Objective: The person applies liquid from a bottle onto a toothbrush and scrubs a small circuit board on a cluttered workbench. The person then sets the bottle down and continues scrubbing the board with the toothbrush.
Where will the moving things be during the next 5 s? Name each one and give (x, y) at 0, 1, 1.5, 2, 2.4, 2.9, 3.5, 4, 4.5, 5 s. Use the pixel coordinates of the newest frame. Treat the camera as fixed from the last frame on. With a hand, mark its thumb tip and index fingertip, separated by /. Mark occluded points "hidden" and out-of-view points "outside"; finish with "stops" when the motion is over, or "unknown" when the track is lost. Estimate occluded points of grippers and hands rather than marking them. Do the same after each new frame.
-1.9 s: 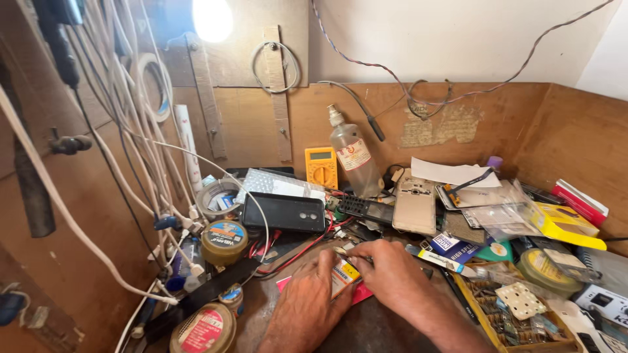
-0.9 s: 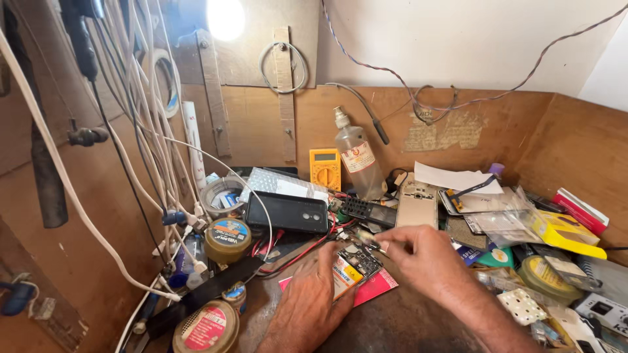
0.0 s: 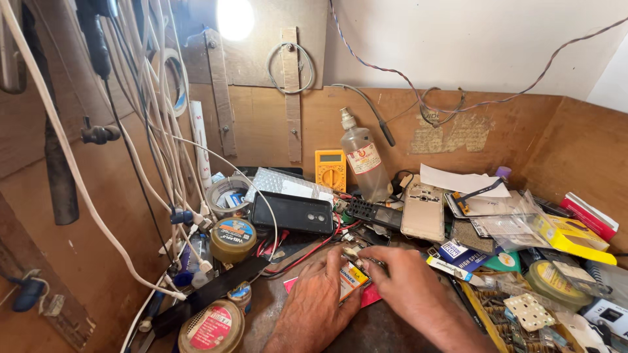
green and white toothbrush: (369, 261) (363, 260) (369, 263) (377, 263) (367, 262) (364, 259) (378, 263) (378, 266) (388, 253) (390, 254)
left hand: (358, 292)/(339, 246) (355, 294)/(335, 265) stops
right hand: (365, 264)/(363, 255) (360, 262)/(356, 257) (365, 262)/(362, 256) (369, 259)/(367, 255) (365, 265)/(360, 259) (361, 263)/(358, 257) (373, 259)/(369, 255) stops

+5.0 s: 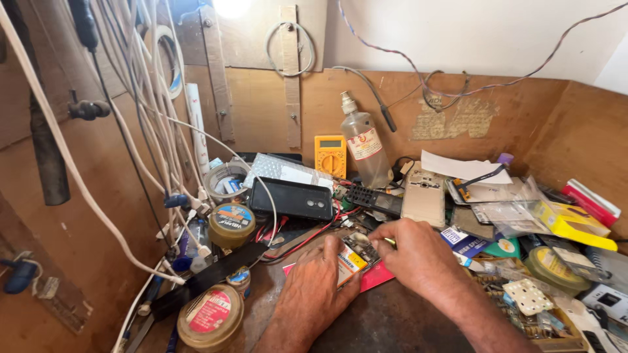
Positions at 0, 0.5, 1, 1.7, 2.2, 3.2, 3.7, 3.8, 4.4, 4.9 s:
green and white toothbrush: (389, 241) (386, 240) (376, 237) (370, 249) (388, 241) (385, 227) (386, 229) (386, 228) (364, 233) (355, 236)
left hand: (356, 278)/(336, 249) (356, 279)/(335, 249) (356, 278)/(336, 250) (354, 279)/(334, 249) (356, 278)/(335, 249) (358, 273)/(343, 233) (358, 274)/(344, 235) (357, 273)/(343, 236) (353, 279)/(329, 232) (353, 282)/(327, 233)
right hand: (374, 247)/(372, 243) (370, 245)/(369, 240) (374, 243)/(373, 238) (365, 247)/(361, 241) (373, 244)/(373, 239) (377, 235)/(389, 248) (376, 237)/(388, 248) (376, 237)/(388, 248) (363, 247)/(360, 240) (359, 252)/(359, 242)

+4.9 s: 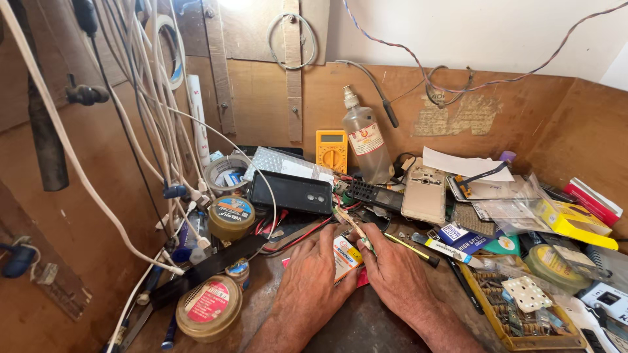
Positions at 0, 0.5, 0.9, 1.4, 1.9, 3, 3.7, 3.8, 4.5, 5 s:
opened smartphone with exposed circuit board and battery: (342, 258) (341, 260) (345, 256) (334, 228) (360, 237) (343, 255) stops
green and white toothbrush: (357, 229) (347, 234) (400, 215) (391, 233) hidden (414, 262) stops
left hand: (353, 275)/(328, 226) (354, 271)/(331, 228) (355, 273)/(330, 221) (352, 240)/(310, 196) (381, 246)/(336, 201) (335, 237)/(333, 213) (336, 236)/(338, 215) stops
right hand: (360, 246)/(361, 236) (360, 249)/(360, 232) (392, 224)/(391, 224) (389, 233)/(400, 229) (386, 228)/(370, 231) (350, 239)/(342, 219) (346, 241)/(338, 223) (345, 242)/(337, 224) (343, 248)/(333, 226) (350, 247)/(345, 224)

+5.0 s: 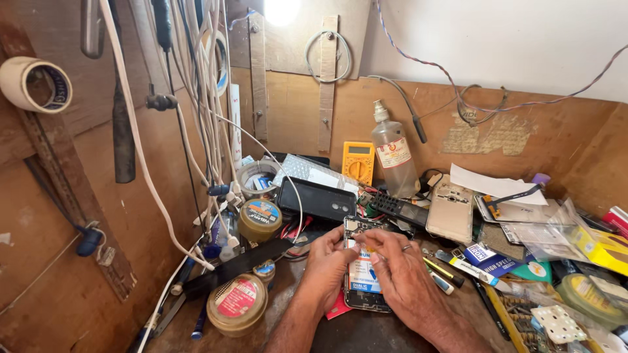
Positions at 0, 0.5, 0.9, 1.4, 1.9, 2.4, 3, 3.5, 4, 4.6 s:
left hand: (361, 248)/(364, 228) (362, 248)/(366, 228) (361, 250)/(364, 226) (361, 252)/(366, 230) (363, 249)/(366, 228) (364, 249)/(369, 231) (357, 237)/(366, 233) (359, 242)/(368, 244) (354, 235)/(362, 231) (356, 237)/(364, 235)
right hand: (375, 257)/(371, 234) (372, 258)/(369, 232) (375, 254)/(371, 233) (372, 257)/(362, 238) (376, 253)/(370, 234) (376, 263)/(367, 239) (382, 260)/(376, 239) (371, 268)/(369, 245) (364, 231)/(380, 210) (362, 239)/(380, 215)

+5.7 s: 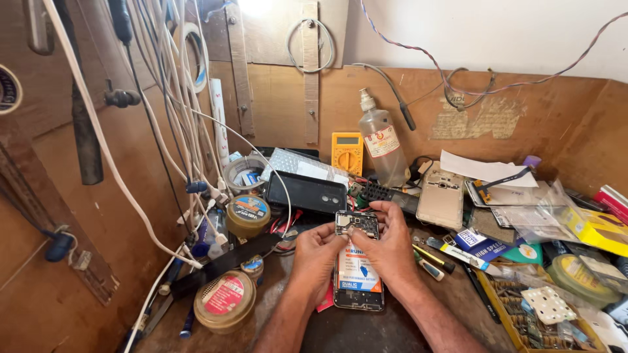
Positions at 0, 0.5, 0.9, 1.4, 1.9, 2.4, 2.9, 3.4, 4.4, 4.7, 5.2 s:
right hand: (352, 231)/(370, 207) (355, 224)/(356, 220) (353, 227)/(353, 222) (354, 226)/(353, 224) (355, 226)/(356, 223) (355, 225)/(357, 223) (355, 225)/(355, 224) (356, 226)/(355, 226) (369, 227)/(370, 225) (360, 241)/(367, 232) (367, 234)/(375, 230)

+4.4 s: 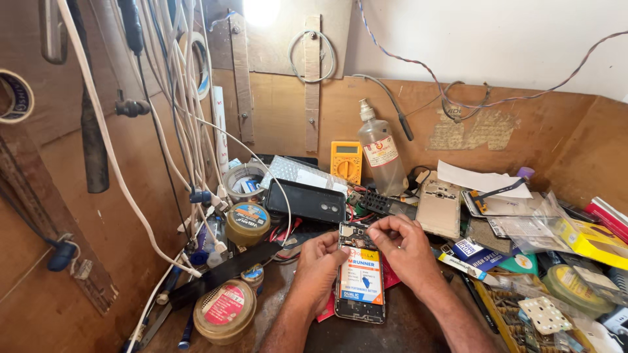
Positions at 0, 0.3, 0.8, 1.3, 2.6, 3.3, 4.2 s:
opened smartphone with exposed circuit board and battery: (360, 273) (361, 274) (361, 273) (342, 261) (356, 270) stops
green and white toothbrush: (424, 273) (424, 273) (424, 273) (424, 273) (406, 253) (389, 265) (381, 258)
small metal phone component: (367, 233) (358, 241) (363, 240) (399, 301) stops
left hand: (350, 250)/(358, 236) (350, 251)/(358, 234) (350, 249)/(357, 234) (335, 238)/(344, 228) (365, 289)/(333, 229) stops
right hand: (369, 235)/(370, 233) (360, 250)/(367, 240) (368, 243)/(376, 239) (408, 292)/(415, 292) (412, 264)/(406, 250) (391, 276)/(378, 255) (388, 272)/(376, 255)

